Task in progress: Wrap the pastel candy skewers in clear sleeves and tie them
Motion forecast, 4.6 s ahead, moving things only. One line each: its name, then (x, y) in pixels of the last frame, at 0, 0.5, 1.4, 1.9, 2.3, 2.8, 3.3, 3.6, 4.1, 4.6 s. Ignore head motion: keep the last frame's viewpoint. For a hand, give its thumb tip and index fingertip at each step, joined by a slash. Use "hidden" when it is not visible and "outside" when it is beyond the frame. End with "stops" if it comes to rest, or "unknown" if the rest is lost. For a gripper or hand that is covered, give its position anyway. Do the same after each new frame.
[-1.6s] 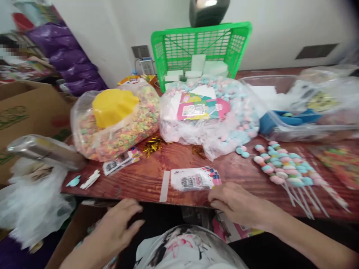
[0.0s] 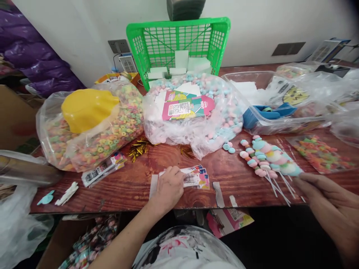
pastel candy skewer: (276, 156) (221, 177) (212, 184) (200, 183) (199, 192) (199, 191) (198, 200) (202, 203) (197, 198) (193, 188)
clear printed sleeve: (191, 179) (189, 178) (184, 180) (187, 181) (195, 192) (194, 192) (194, 199) (197, 206) (196, 198) (192, 188)
left hand: (181, 177)/(183, 181) (183, 180)/(186, 182) (185, 179)/(184, 182) (189, 184)/(190, 168) (213, 210)/(204, 197) (202, 205)/(198, 193) (210, 218)/(199, 199) (218, 254)/(204, 220) (220, 226)/(210, 205) (197, 194)/(191, 192)
right hand: (297, 182)/(295, 177) (249, 186)/(243, 184) (248, 191)/(235, 188) (236, 189)/(222, 186) (220, 194)/(211, 196) (227, 189)/(217, 192) (218, 205)/(212, 209) (217, 200)/(217, 202) (224, 195)/(213, 200) (234, 192)/(225, 197)

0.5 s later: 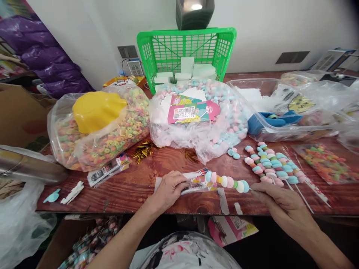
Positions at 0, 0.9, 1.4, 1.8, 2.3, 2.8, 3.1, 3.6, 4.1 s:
pastel candy skewer: (227, 182) (218, 190) (206, 188) (206, 197) (205, 195) (204, 204) (209, 208) (204, 203) (198, 192)
clear printed sleeve: (194, 182) (189, 184) (193, 185) (200, 197) (199, 196) (199, 204) (203, 211) (202, 203) (197, 192)
left hand: (188, 183)/(191, 186) (190, 183)/(189, 185) (194, 188)/(196, 172) (220, 216)/(209, 202) (207, 211)/(203, 198) (216, 224)/(205, 204) (227, 261)/(210, 226) (227, 232)/(216, 210) (203, 199)/(197, 196)
right hand: (256, 193)/(249, 190) (255, 198)/(241, 194) (243, 195)/(229, 191) (227, 199)/(217, 201) (234, 194)/(223, 198) (225, 210)/(219, 214) (223, 205)/(224, 208) (231, 200)/(220, 205) (241, 198)/(232, 203)

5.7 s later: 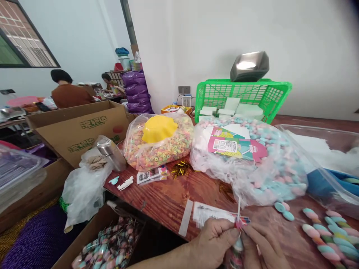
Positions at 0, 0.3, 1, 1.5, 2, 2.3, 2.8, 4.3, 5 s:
pastel candy skewer: (236, 250) (231, 248) hidden hidden (183, 222) (188, 218) (197, 208) (213, 220) (221, 223)
clear printed sleeve: (236, 250) (231, 248) hidden hidden (183, 222) (188, 218) (197, 208) (213, 220) (221, 223)
gold twist tie: hidden hidden hidden hidden hidden (228, 178) (230, 191) (217, 201) (227, 217)
left hand: (239, 231)/(245, 250) (250, 234)/(240, 248) (221, 254)/(222, 256) (216, 239)/(214, 249) (192, 203)/(192, 209) (198, 200)/(197, 205) (208, 192)/(206, 194) (224, 208)/(225, 213) (233, 219)/(231, 225)
right hand: (247, 239)/(243, 228) (253, 235)/(247, 228) (231, 242)/(234, 264) (226, 234)/(225, 246) (221, 192)/(217, 194) (232, 181)/(229, 184) (235, 191)/(232, 194) (226, 206)/(218, 201) (230, 221)/(229, 227)

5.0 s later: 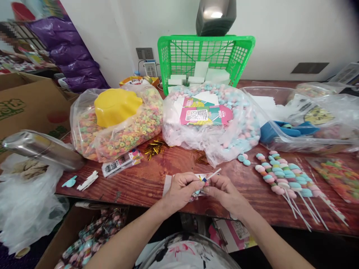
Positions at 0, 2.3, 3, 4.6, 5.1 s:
left hand: (205, 184)/(205, 189) (191, 201)/(193, 203) (204, 187)/(207, 189) (206, 193)/(206, 195) (201, 186)/(200, 193)
right hand: (203, 186)/(203, 190) (208, 214)/(204, 222) unknown

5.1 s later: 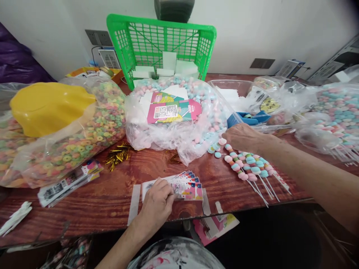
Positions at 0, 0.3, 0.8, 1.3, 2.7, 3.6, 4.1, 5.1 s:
pastel candy skewer: hidden (221, 149) (228, 171) hidden (202, 213) (194, 214) (181, 224) (180, 212)
clear printed sleeve: hidden (181, 190) (180, 187) (182, 193) (189, 211) (187, 213) (178, 227) (180, 212)
left hand: (173, 192)/(172, 200) (175, 195)/(178, 201) (175, 193)/(179, 196) (176, 192)/(175, 195) (208, 238)/(199, 216) (203, 235)/(191, 216) (201, 215)/(200, 206) (181, 198)/(190, 196)

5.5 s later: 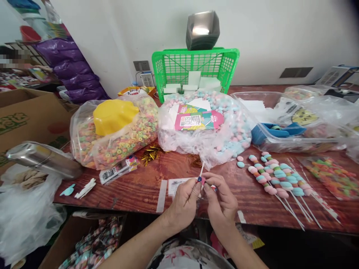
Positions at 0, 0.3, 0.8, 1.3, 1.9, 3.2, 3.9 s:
pastel candy skewer: (201, 196) (178, 233) (160, 220) (153, 211) (145, 202) (159, 196) (158, 236)
clear printed sleeve: (201, 196) (177, 234) (159, 221) (152, 213) (145, 203) (158, 198) (157, 236)
gold twist tie: hidden hidden hidden hidden hidden (160, 178) (181, 215)
left hand: (202, 183)/(203, 195) (201, 212)/(196, 223) (181, 200)/(176, 210) (166, 190)/(165, 203) (151, 180)/(153, 188) (165, 181)/(166, 187) (182, 241)/(181, 238)
right hand: (211, 188)/(204, 184) (207, 205)/(193, 206) (185, 196)/(177, 194) (183, 168)/(186, 174) (181, 171)/(178, 174) (171, 181)/(169, 178) (186, 235)/(182, 242)

